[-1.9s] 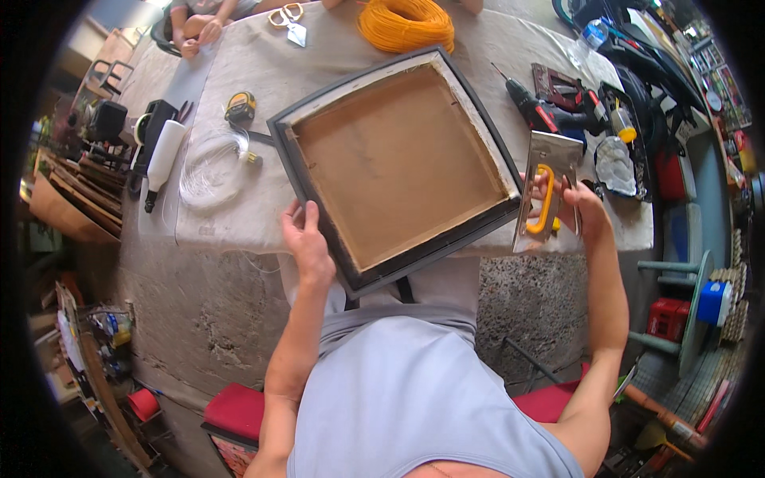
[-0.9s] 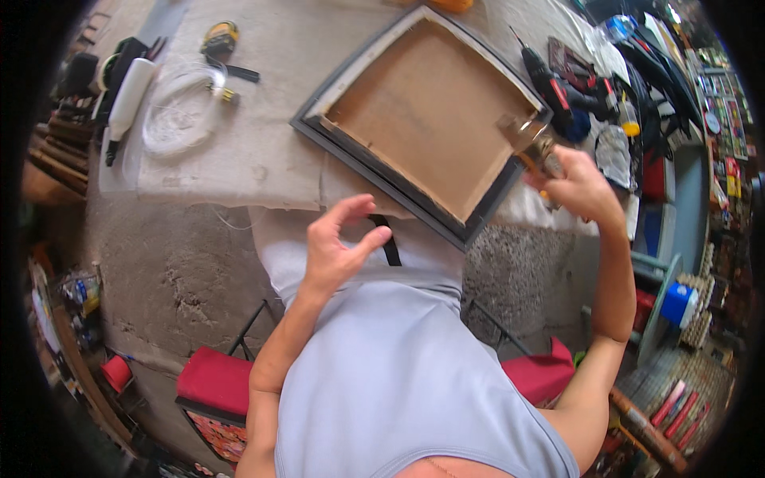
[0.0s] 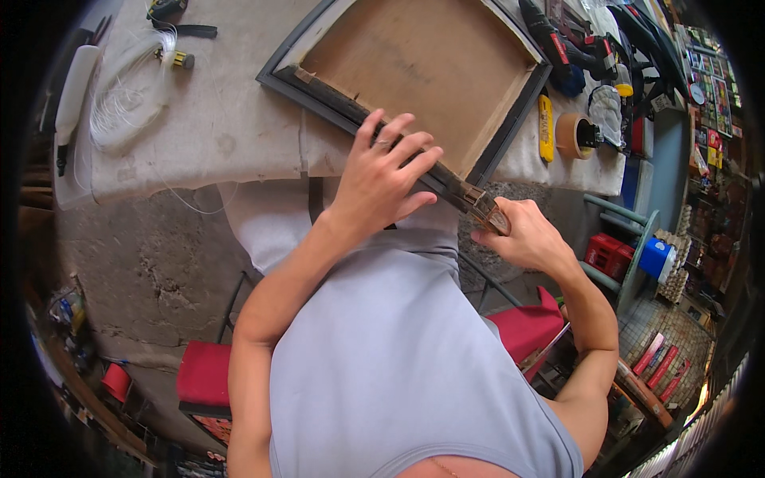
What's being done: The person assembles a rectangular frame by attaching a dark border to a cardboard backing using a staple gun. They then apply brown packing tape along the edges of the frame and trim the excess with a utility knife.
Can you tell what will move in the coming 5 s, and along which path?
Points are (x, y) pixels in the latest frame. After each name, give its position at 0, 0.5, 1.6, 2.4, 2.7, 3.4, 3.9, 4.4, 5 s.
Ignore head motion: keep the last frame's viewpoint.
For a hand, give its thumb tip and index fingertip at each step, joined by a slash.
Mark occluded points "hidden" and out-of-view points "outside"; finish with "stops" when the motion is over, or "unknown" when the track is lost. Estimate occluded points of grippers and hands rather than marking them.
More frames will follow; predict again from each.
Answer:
square frame with dark border and brown backing: (416, 74) (411, 73) (400, 56) (391, 53) (385, 47) (368, 44) (389, 49) (421, 62) (412, 65)
silver staple gun with yellow grip: (480, 207) (478, 204) (437, 169) (442, 180) (404, 143) (371, 121) (368, 113) (508, 211) (489, 216)
left hand: (428, 195)/(438, 155) (426, 194)/(437, 160) (395, 163)/(406, 144) (394, 171)/(407, 152) (354, 135)/(349, 77) (332, 124)/(282, 55) (331, 117)/(282, 56) (322, 64)/(285, 27) (338, 10)/outside
right hand: (479, 236)/(489, 221) (474, 230)/(487, 221) (433, 204)/(456, 186) (440, 218)/(459, 199) (396, 183)/(424, 165) (353, 156)/(388, 138) (362, 150)/(384, 135) (510, 234)/(508, 200) (499, 236)/(478, 205)

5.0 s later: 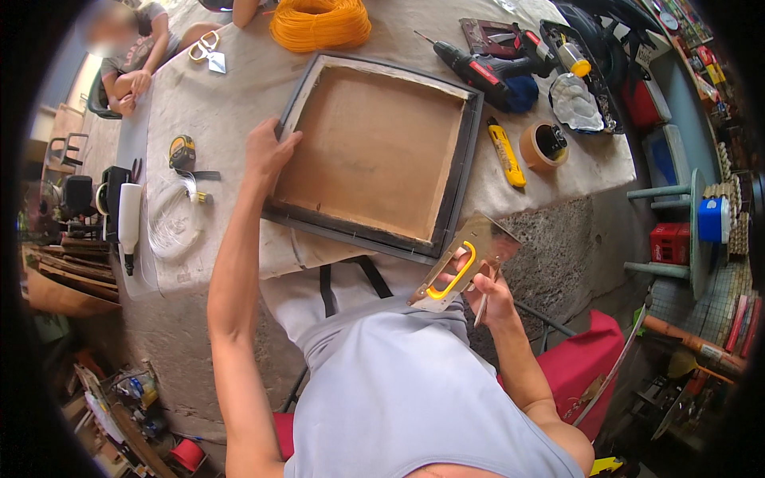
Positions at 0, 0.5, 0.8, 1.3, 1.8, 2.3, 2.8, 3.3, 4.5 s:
square frame with dark border and brown backing: (375, 153) (335, 163) (330, 186) (343, 178) (352, 175) (358, 172) (357, 155) (363, 159) (368, 153)
silver staple gun with yellow grip: (466, 263) (493, 244) (507, 171) (458, 91) (501, 148) (475, 195) (453, 83) (409, 79) (364, 167)
left hand: (297, 134)/(279, 129) (262, 208)/(236, 195) (297, 250)/(263, 236) (354, 255)/(316, 255) (288, 232)/(264, 215) (288, 175)/(266, 170) (312, 223)/(301, 228) (372, 248)/(345, 238) (325, 267)/(316, 253)
right hand: (476, 279)/(458, 256) (519, 267)/(495, 213) (530, 182)/(493, 149) (463, 84)/(445, 82) (515, 141)/(491, 137) (504, 183)/(472, 190) (457, 67)/(445, 73) (402, 74)/(405, 69) (369, 184)/(381, 165)

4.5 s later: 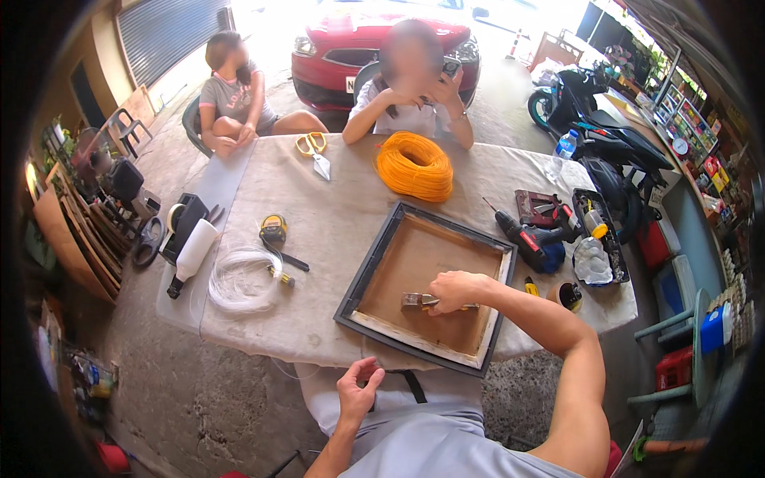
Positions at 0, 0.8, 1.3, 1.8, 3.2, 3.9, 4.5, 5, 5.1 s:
silver staple gun with yellow grip: (430, 301) (429, 299) (476, 340) (498, 384) (471, 365) (454, 353) (416, 339) (399, 331) (403, 331)
left hand: (381, 370)/(374, 358) (331, 375)/(351, 376) (385, 390)/(387, 397) (510, 408)/(505, 392) (491, 372)/(497, 374) (474, 357)/(480, 361) (436, 344)/(450, 348) (412, 331)/(433, 345) (419, 335)/(434, 349)
right hand: (432, 315)/(443, 302) (436, 318)/(450, 306) (488, 364)/(489, 345) (503, 403)/(502, 392) (484, 380)/(480, 370) (470, 371)/(469, 358) (437, 354)/(437, 346) (418, 347)/(425, 340) (415, 349)/(421, 340)

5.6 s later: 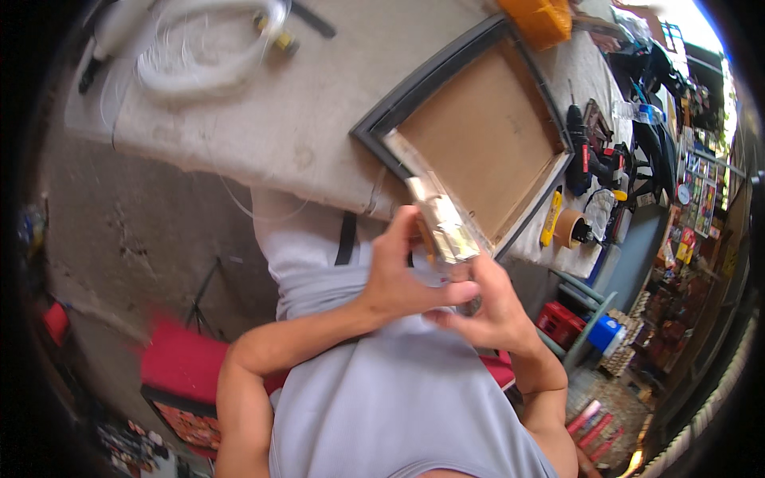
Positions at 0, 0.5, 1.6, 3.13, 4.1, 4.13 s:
square frame with dark border and brown backing: (476, 141) (476, 141) (477, 142) (476, 139) (489, 156) (489, 156)
silver staple gun with yellow grip: (442, 229) outside outside stops
left hand: (470, 286)/(441, 214) (371, 24)/outside (380, 98)/(348, 78) (353, 210)/(328, 184) (306, 311)/(308, 268) (305, 311)/(307, 269)
right hand: (434, 313)/(438, 242) (488, 256)/(504, 247) (501, 241)/(511, 217) (484, 221)/(486, 221) (591, 451)/(576, 445) (589, 452)/(574, 446)

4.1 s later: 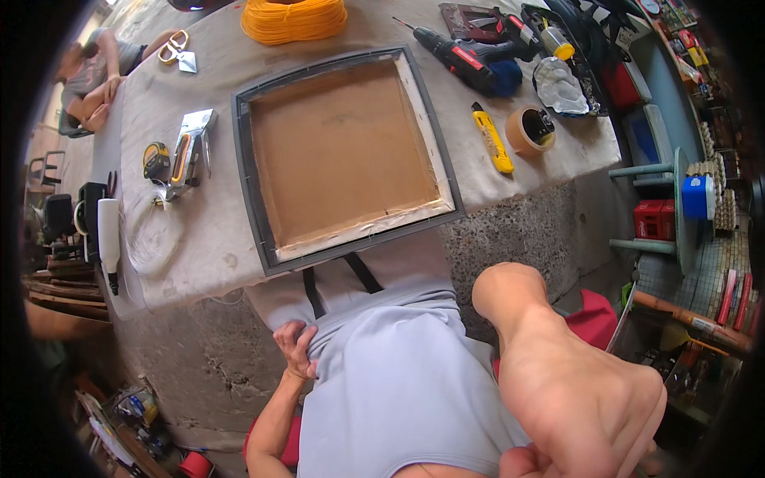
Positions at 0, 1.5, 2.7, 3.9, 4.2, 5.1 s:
small black handheld device: (538, 125) (546, 118) (531, 443) (580, 93) (562, 97) (545, 92)
right hand: outside/(552, 473) (538, 118)/(557, 119) (468, 426)/outside (577, 90)/(584, 88) (555, 93)/(566, 94) (555, 100)/(579, 101)

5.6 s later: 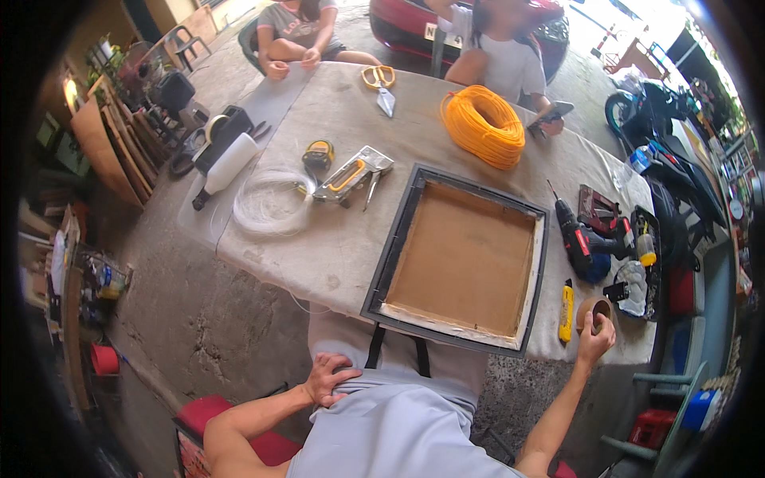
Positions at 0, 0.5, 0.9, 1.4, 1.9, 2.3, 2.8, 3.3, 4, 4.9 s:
roll of brown packing tape: (594, 315) (595, 317) (599, 316) (599, 316) (599, 316) (599, 316) (599, 316) (599, 316) (597, 311) (452, 350)
left hand: (349, 398)/(358, 372) (353, 386)/(356, 370) (421, 328)/(415, 316) (392, 317)/(387, 311) (517, 359)/(585, 335) (568, 388)/(614, 366) (561, 337)/(600, 324) (405, 316)/(448, 259) (374, 324)/(384, 299) (463, 372)/(469, 338)
right hand: (588, 315)/(598, 315) (592, 308)/(600, 310) (461, 428)/(503, 437) (535, 313)/(539, 328) (539, 320)/(536, 337) (532, 319)/(530, 335) (530, 319)/(531, 335) (550, 319)/(550, 328) (578, 320)/(586, 319) (442, 385)/(448, 344)

